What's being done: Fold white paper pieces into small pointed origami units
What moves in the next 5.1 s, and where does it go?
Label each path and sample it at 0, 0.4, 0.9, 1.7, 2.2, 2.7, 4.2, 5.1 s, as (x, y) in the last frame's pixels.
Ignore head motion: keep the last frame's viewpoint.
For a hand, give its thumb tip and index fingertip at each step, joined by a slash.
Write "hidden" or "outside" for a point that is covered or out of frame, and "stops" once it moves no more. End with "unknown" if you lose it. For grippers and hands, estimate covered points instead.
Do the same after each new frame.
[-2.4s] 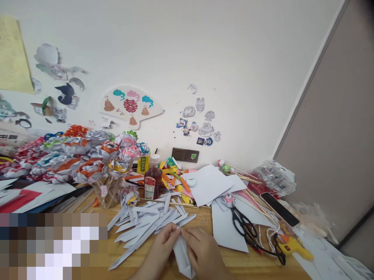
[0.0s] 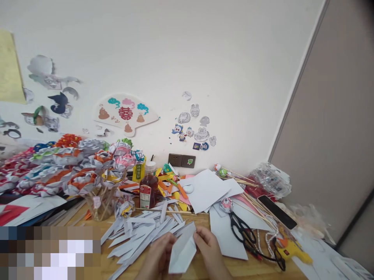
folded white paper piece: (183, 250) (180, 262) (180, 263) (180, 262) (180, 264) (179, 265) (181, 270) (181, 276)
left hand: (174, 230)/(176, 248) (186, 245)/(183, 246) (179, 235)/(179, 245) (178, 233)/(177, 247) (183, 239)/(179, 249) (185, 244)/(179, 249) (184, 250)/(181, 252) (185, 263)/(186, 248)
right hand: (192, 233)/(189, 236) (184, 245)/(181, 237) (186, 247)/(182, 249) (186, 248)/(183, 253) (186, 248)/(184, 253) (186, 248)/(184, 252) (186, 248)/(184, 254) (185, 250)/(184, 259)

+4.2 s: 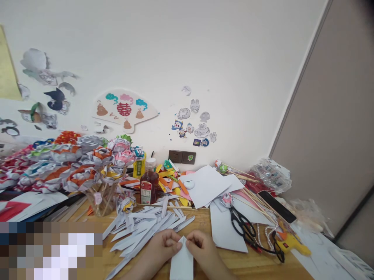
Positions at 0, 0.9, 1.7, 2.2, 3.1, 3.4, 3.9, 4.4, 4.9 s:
folded white paper piece: (182, 262) (182, 268) (184, 263) (183, 235) (183, 239) (181, 242) (177, 249) stops
left hand: (185, 243)/(182, 245) (186, 256)/(187, 241) (187, 241)/(180, 248) (177, 226)/(171, 229) (177, 229)/(176, 231) (180, 227)/(178, 232) (176, 241)/(178, 242) (176, 237)/(176, 241) (175, 237)/(176, 242)
right hand: (187, 242)/(185, 247) (186, 243)/(186, 252) (187, 242)/(188, 250) (189, 231)/(185, 232) (191, 230)/(186, 229) (191, 231)/(185, 232) (184, 236)/(181, 242) (184, 234)/(180, 242) (182, 240)/(178, 242)

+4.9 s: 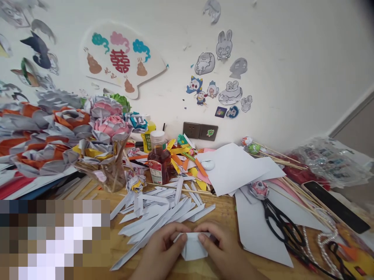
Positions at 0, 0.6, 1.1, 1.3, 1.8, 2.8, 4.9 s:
folded white paper piece: (193, 246) (195, 247) (195, 246) (194, 249) (194, 253) (195, 248) (191, 238)
left hand: (190, 233)/(192, 236) (193, 234)/(191, 236) (192, 236)/(192, 237) (190, 238)/(193, 240) (193, 240)/(195, 247) (191, 231)/(190, 241) (187, 229)/(189, 230)
right hand: (199, 235)/(194, 235) (199, 236)/(194, 235) (199, 235)/(194, 234) (196, 238)/(193, 239) (194, 237)/(195, 248) (203, 232)/(197, 236) (200, 240)/(201, 242)

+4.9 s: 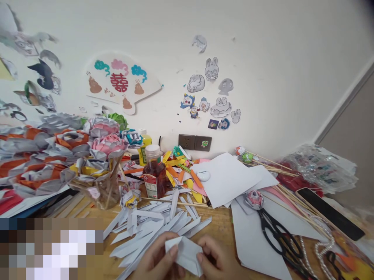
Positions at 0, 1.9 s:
right hand: (196, 257)/(197, 260) (203, 243)/(196, 244)

